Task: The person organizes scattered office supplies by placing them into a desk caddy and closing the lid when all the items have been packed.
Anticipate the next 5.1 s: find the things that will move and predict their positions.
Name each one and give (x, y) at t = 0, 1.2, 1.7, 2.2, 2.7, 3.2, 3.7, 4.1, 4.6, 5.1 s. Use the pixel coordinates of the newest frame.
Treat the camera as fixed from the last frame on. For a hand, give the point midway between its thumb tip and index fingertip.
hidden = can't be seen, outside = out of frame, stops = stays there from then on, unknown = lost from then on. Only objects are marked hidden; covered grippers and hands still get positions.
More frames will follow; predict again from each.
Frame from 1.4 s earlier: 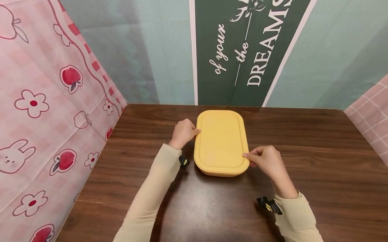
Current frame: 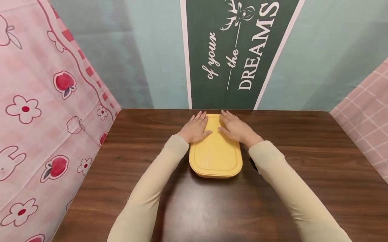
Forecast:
left hand: (214, 123) (213, 122) (213, 123) (212, 127) (211, 139) (211, 139) (211, 139) (213, 140) (213, 141) (213, 151)
right hand: (225, 121) (221, 123) (220, 124) (221, 127) (223, 138) (221, 139) (221, 139) (223, 140) (222, 141) (221, 152)

